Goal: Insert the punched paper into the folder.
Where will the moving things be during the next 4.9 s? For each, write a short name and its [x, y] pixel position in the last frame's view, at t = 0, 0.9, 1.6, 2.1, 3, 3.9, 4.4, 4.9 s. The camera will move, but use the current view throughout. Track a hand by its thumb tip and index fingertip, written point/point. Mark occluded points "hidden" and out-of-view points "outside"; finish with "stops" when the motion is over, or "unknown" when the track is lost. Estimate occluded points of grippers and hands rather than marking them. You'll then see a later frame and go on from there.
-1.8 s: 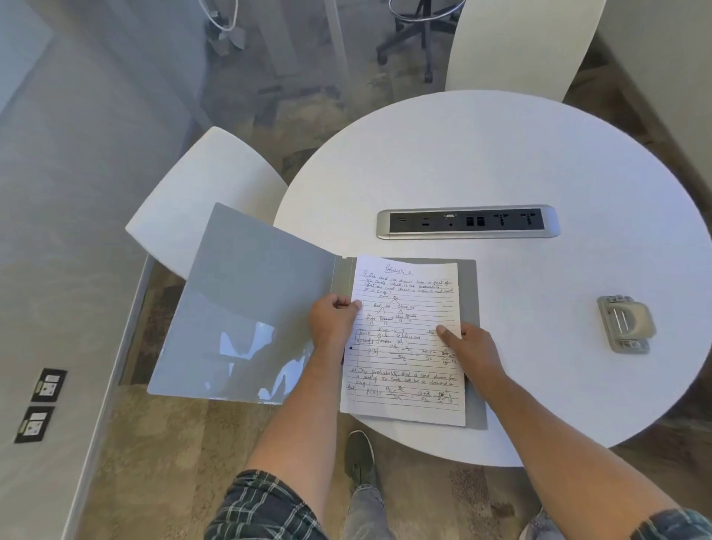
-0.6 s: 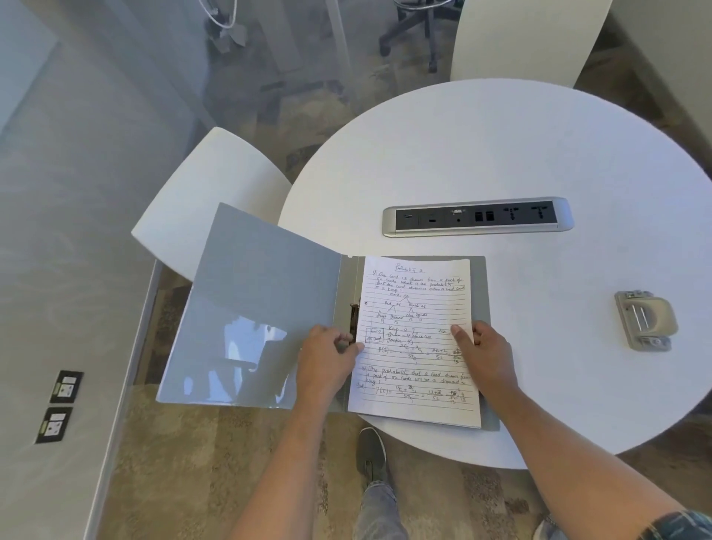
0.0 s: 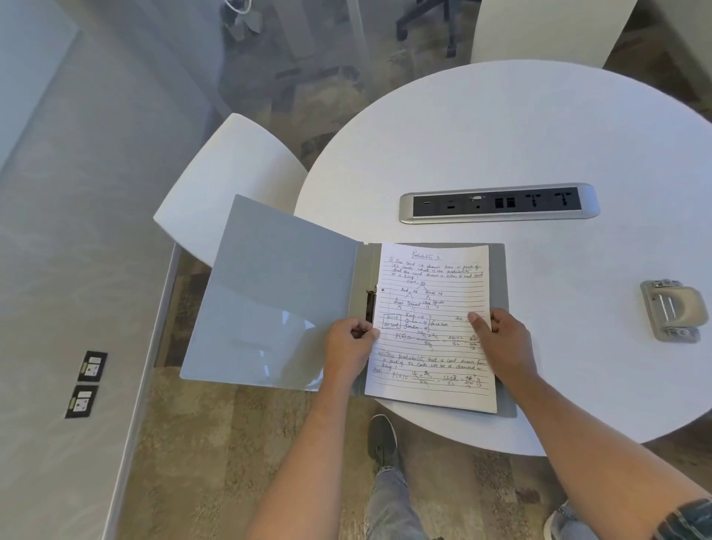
left hand: [375, 330]/[373, 330] [386, 330]/[379, 329] [389, 291]/[380, 288] [384, 290]/[384, 290] [380, 288]/[381, 288] [383, 289]/[384, 286] [390, 286]/[392, 286] [395, 288]/[389, 284]
right hand: [474, 315]/[481, 330] [405, 320]/[402, 295] [427, 303]/[430, 284] [455, 335]/[465, 298] [454, 336]/[457, 312] [405, 278]/[394, 262] [398, 273]/[385, 271] [393, 267]/[386, 272]

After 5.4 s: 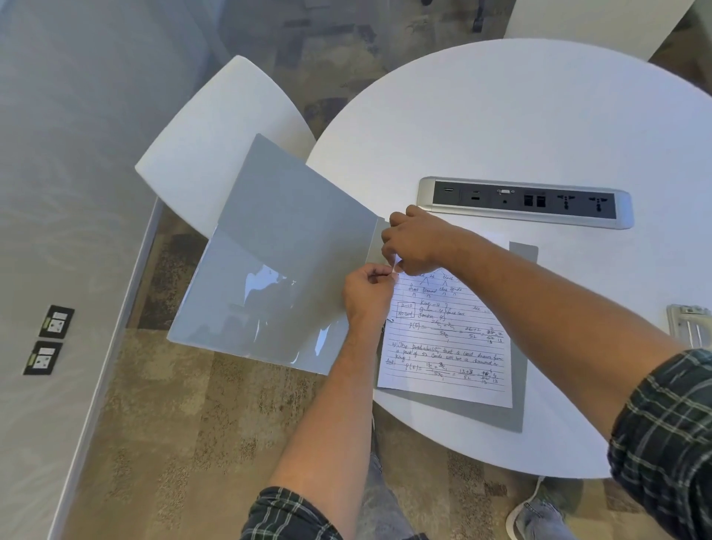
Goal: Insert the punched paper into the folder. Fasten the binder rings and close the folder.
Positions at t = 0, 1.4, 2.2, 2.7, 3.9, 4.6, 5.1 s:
grey ring binder folder: [362, 289] [362, 289] [362, 289] [362, 289] [400, 325] [432, 353] [432, 353]
punched handwritten paper sheets: [449, 313] [448, 319] [444, 318] [451, 319] [488, 329] [505, 341] [510, 367]
left hand: [396, 275]/[393, 275] [393, 281]/[387, 277] [386, 315]/[371, 307] [384, 334]/[369, 307] [427, 346]/[412, 328] [456, 385]/[430, 343] [485, 331]/[447, 319]
right hand: [396, 265]/[391, 262] [398, 270]/[392, 266] [397, 329]/[393, 299] [388, 362]/[392, 310] [465, 338]/[476, 313] [517, 365]/[578, 365] [466, 368]/[465, 362]

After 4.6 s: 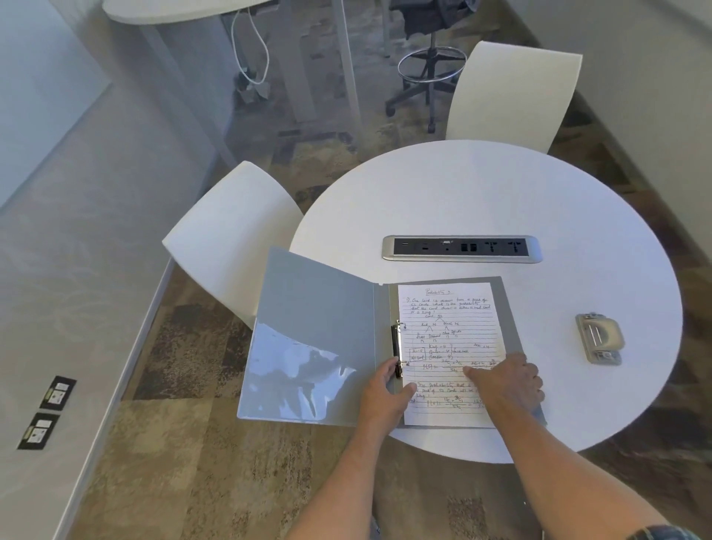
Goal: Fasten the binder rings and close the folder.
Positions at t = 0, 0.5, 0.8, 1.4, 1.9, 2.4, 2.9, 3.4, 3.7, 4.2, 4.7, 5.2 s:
punched handwritten paper sheets: [453, 351] [444, 356] [419, 355] [397, 354] [394, 354] [355, 351] [349, 353] [385, 340] [429, 345] [453, 359] [456, 354] [456, 353]
left hand: [416, 387]/[396, 358] [418, 326]/[398, 327] [351, 343]/[355, 336] [302, 345]/[299, 315] [305, 344]/[311, 335] [318, 307]/[316, 341] [303, 340]/[305, 334] [385, 322]/[391, 316] [430, 335]/[435, 336] [384, 362]/[376, 354] [397, 368]/[392, 360] [391, 358]/[395, 366]
right hand: [466, 371]/[514, 367] [412, 359]/[414, 358] [405, 364]/[405, 359] [474, 395]/[508, 382] [463, 374]/[467, 375] [340, 366]/[343, 372] [359, 416]/[356, 376] [394, 335]/[383, 322] [438, 336]/[428, 332] [491, 352]/[494, 356] [409, 393]/[398, 356] [427, 414]/[411, 359]

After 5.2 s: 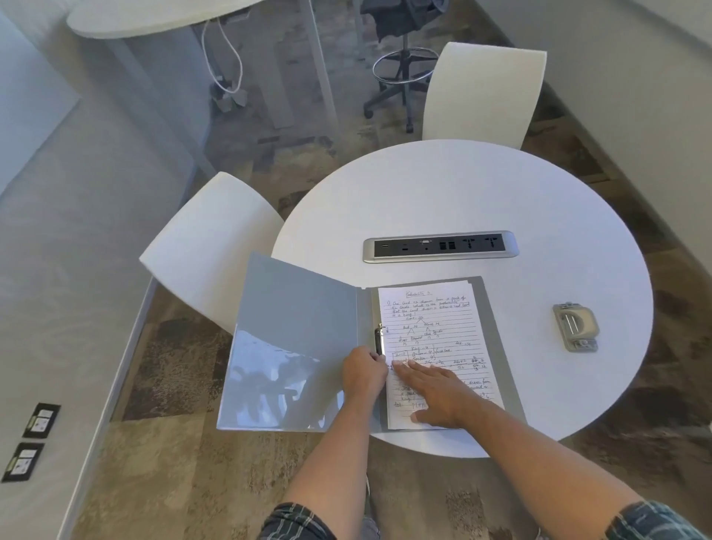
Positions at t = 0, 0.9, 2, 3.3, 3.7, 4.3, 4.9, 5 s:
left hand: [375, 360]/[380, 369] [379, 354]/[375, 345] [395, 364]/[391, 353] [389, 364]/[391, 371] stops
right hand: [413, 414]/[395, 360] [408, 419]/[397, 367] [400, 389]/[397, 347] [392, 381]/[391, 353] [393, 378]/[395, 352] [394, 381]/[396, 352] [396, 376]/[395, 349] [397, 374]/[396, 347]

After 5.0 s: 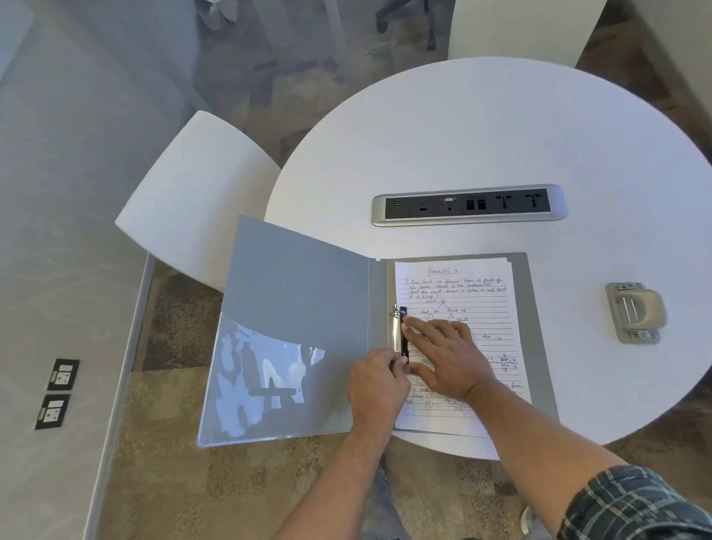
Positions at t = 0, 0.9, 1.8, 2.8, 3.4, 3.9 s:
grey ring binder folder: [374, 334] [374, 334] [374, 334] [419, 372] [473, 335] [469, 340]
left hand: [401, 357]/[402, 364] [400, 355]/[400, 360] [401, 358]/[402, 366] [372, 351]/[353, 317] [449, 400]/[426, 333] [455, 402]/[430, 339]
right hand: [409, 362]/[408, 328] [407, 360]/[424, 335] [404, 359]/[414, 323] [448, 345]/[425, 314] [539, 353]/[549, 325] [511, 389]/[523, 344]

